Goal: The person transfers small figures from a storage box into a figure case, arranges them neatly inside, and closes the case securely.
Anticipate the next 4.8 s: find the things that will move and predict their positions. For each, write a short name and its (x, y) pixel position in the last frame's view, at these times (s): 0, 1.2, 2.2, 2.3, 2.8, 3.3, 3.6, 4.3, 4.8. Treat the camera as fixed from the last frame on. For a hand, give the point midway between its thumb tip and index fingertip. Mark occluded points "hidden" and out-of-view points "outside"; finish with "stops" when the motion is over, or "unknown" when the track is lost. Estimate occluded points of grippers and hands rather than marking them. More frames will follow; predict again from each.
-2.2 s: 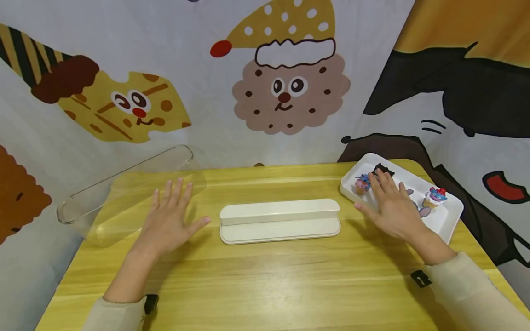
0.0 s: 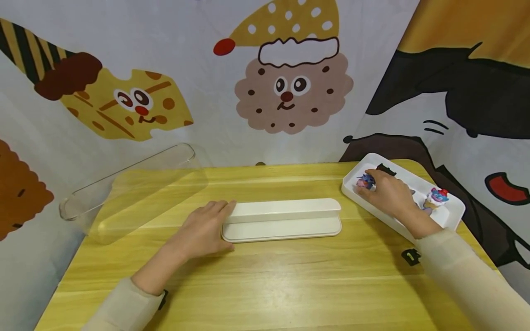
small blue and pink figure: (365, 182) (370, 177) (356, 175) (354, 175) (332, 181) (308, 188) (293, 193) (262, 205) (250, 215)
right hand: (365, 180) (369, 177) (356, 175) (353, 174) (333, 181) (308, 188) (292, 194) (261, 209) (248, 217)

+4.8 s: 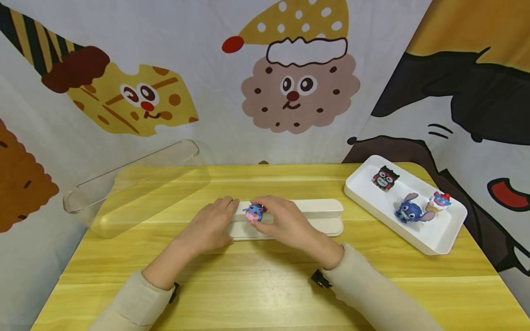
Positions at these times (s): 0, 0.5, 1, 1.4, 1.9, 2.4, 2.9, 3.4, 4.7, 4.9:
small blue and pink figure: (253, 213) (247, 220) (242, 221) stops
right hand: (252, 215) (245, 222) (239, 224) (239, 223) (242, 220) (255, 209) (286, 199) (327, 193) (409, 197) (417, 199)

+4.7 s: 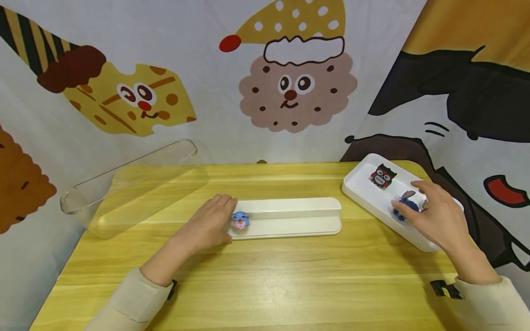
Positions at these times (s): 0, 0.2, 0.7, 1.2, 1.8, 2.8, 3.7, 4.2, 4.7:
big-eared dark blue Stitch figure: (406, 207) (406, 207) (406, 207) (408, 206) (409, 205) (406, 194) (385, 188) (366, 185) (340, 187)
right hand: (406, 195) (414, 197) (414, 204) (412, 209) (410, 208) (410, 197) (390, 191) (370, 186) (344, 188)

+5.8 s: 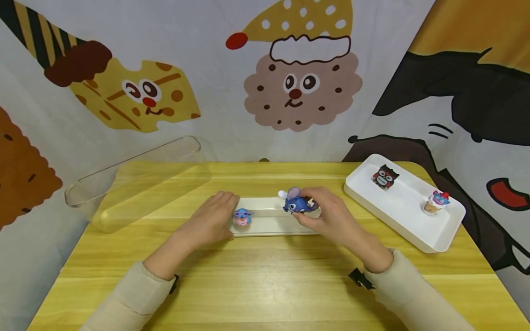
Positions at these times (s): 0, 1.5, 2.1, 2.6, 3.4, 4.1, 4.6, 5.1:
big-eared dark blue Stitch figure: (296, 204) (276, 222) stops
right hand: (297, 207) (275, 226) (274, 226) (274, 223) (274, 223) (304, 210) (337, 197) (378, 189)

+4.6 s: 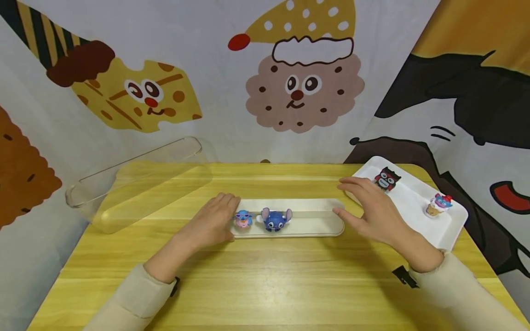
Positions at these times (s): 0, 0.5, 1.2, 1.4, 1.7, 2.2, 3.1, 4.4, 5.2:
ice cream cone figure with red top: (439, 204) (439, 204) (439, 204) (439, 204) (439, 204) (440, 203) (442, 199) (413, 188) (386, 189)
right hand: (339, 199) (380, 191) (437, 194) (444, 194) (443, 197) (443, 204) (443, 201) (416, 188) (386, 191)

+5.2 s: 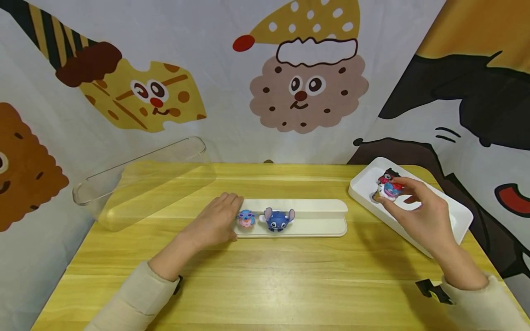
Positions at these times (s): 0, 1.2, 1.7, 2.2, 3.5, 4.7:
ice cream cone figure with red top: (389, 190) (335, 210) (321, 214) (313, 218) stops
right hand: (390, 192) (334, 214) (320, 218) (312, 221) (317, 218) (375, 181)

